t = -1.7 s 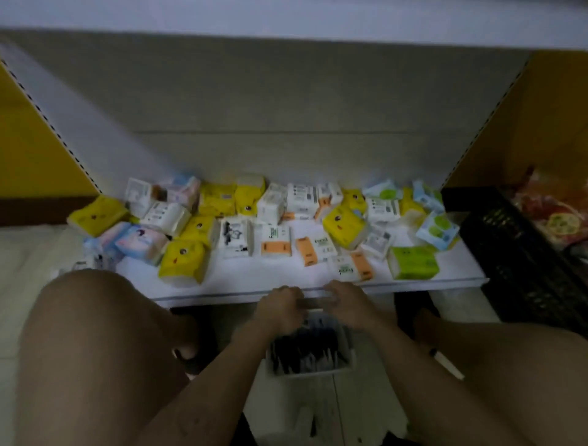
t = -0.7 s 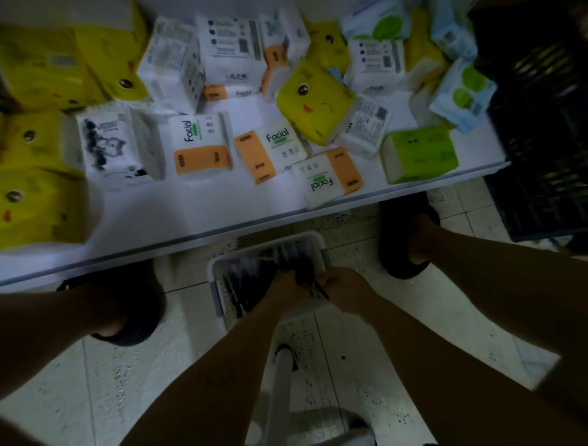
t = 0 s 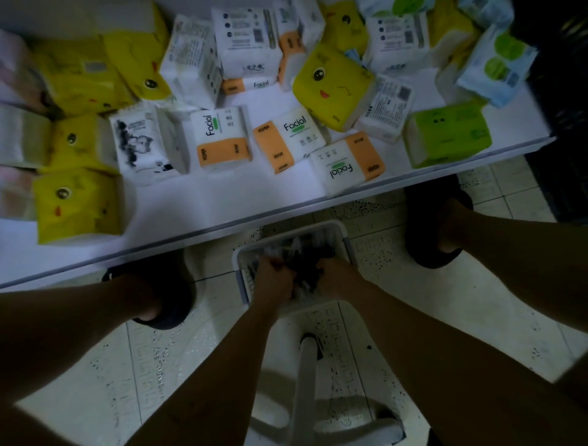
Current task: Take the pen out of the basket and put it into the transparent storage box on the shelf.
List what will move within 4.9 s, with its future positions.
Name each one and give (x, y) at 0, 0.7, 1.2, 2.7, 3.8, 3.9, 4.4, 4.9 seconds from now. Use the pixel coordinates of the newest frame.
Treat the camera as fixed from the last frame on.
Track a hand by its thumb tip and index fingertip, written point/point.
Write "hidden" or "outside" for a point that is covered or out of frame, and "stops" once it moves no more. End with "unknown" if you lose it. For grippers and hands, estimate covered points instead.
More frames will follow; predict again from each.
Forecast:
black pen with clear cap: hidden (270, 269) (268, 281) (237, 343) hidden hidden hidden hidden
left hand: (285, 271)/(285, 264) (272, 269)/(276, 277) (268, 279)/(274, 283) unknown
right hand: (320, 278)/(320, 284) (311, 279)/(314, 279) (304, 286)/(311, 278) unknown

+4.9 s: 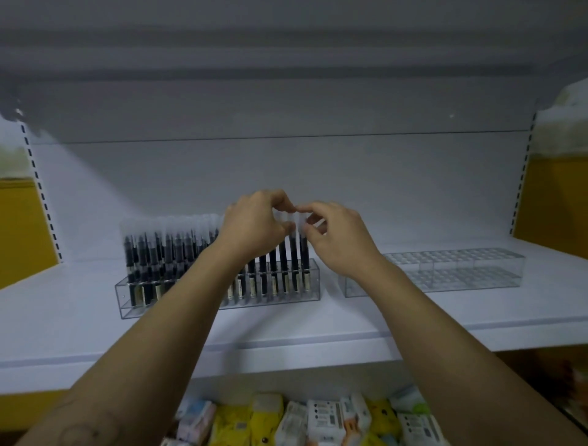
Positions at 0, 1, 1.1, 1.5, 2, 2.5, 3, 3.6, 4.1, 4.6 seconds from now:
left hand: (297, 220)/(294, 208) (353, 429)/(342, 389) outside/(354, 429) outside outside outside outside outside outside outside
right hand: (303, 222)/(294, 203) (378, 422)/(381, 368) outside/(387, 413) outside outside outside outside outside outside outside

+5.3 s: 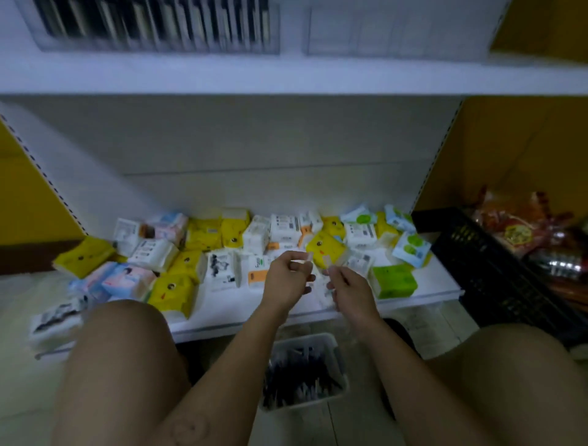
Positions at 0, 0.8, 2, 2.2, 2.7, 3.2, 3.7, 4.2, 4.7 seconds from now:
black pen with clear cap: (307, 269) (351, 36) outside outside outside outside outside stops
black pen with clear cap: (329, 280) (402, 61) outside outside outside outside outside stops
left hand: (309, 261)/(311, 260) outside outside outside outside outside outside (332, 46)/(331, 10) (313, 230)/(308, 213)
right hand: (331, 269)/(323, 276) (386, 1)/(387, 1) outside outside outside outside outside (338, 70)/(345, 9) (324, 246)/(328, 218)

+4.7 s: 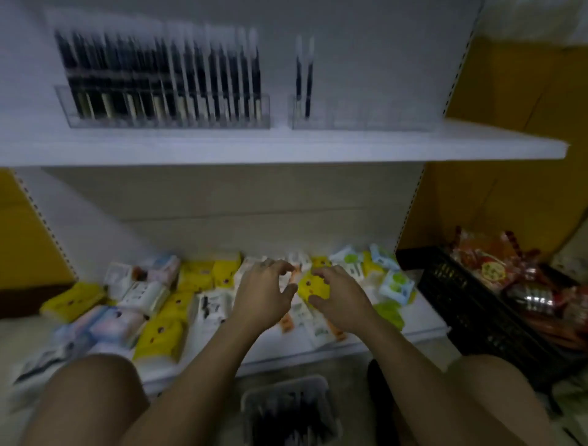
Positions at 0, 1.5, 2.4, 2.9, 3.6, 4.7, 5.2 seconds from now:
black pen with clear cap: hidden hidden hidden hidden (275, 352) (316, 140) (311, 39)
black pen with clear cap: hidden hidden hidden hidden (308, 382) (341, 135) (334, 45)
left hand: (297, 282)/(293, 267) (296, 439)/(292, 443) outside (283, 429)/(287, 434) (275, 345)/(277, 355) (323, 97)/(326, 81) outside
right hand: (308, 296)/(311, 271) (311, 440)/outside (321, 440)/(324, 445) (318, 423)/(318, 420) (304, 362)/(309, 343) (344, 107)/(349, 73) (337, 23)/outside

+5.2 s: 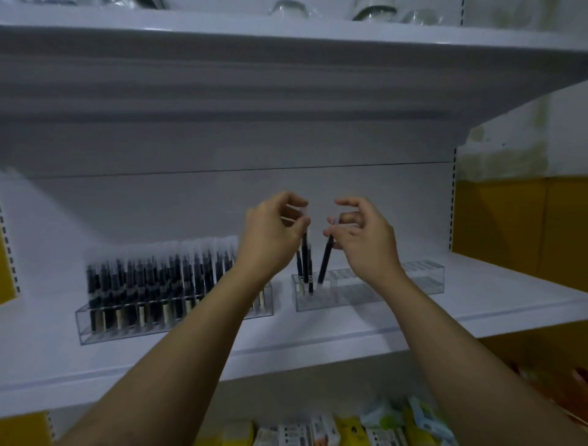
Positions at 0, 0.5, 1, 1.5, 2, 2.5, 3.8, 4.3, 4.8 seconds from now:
black pen with clear cap: (305, 246) (301, 242) (301, 263) stops
black pen with clear cap: (328, 248) (318, 245) (309, 265) stops
left hand: (308, 213)/(308, 203) (302, 213)/(302, 207) (297, 228)/(298, 222) (299, 229)/(301, 222) (301, 249)/(289, 215) (311, 333)/(302, 297) outside outside outside
right hand: (329, 225)/(335, 202) (317, 225)/(322, 208) (314, 254)/(302, 226) (319, 260)/(305, 223) (313, 267)/(323, 220) (320, 329)/(323, 273) outside outside outside

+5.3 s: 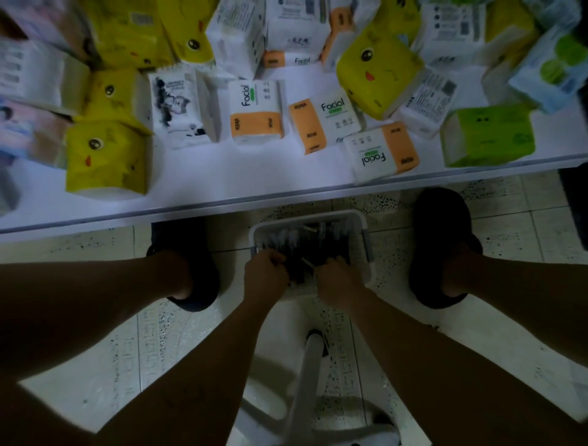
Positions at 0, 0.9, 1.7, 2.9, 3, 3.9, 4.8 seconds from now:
black pen with clear cap: hidden (297, 254) (371, 50) hidden hidden hidden hidden
black pen with clear cap: (314, 268) (340, 250) outside hidden hidden hidden hidden
left hand: (276, 265)/(282, 256) (306, 251)/(308, 262) unknown
right hand: (323, 280)/(321, 275) (342, 275)/(333, 276) outside/(508, 55) unknown

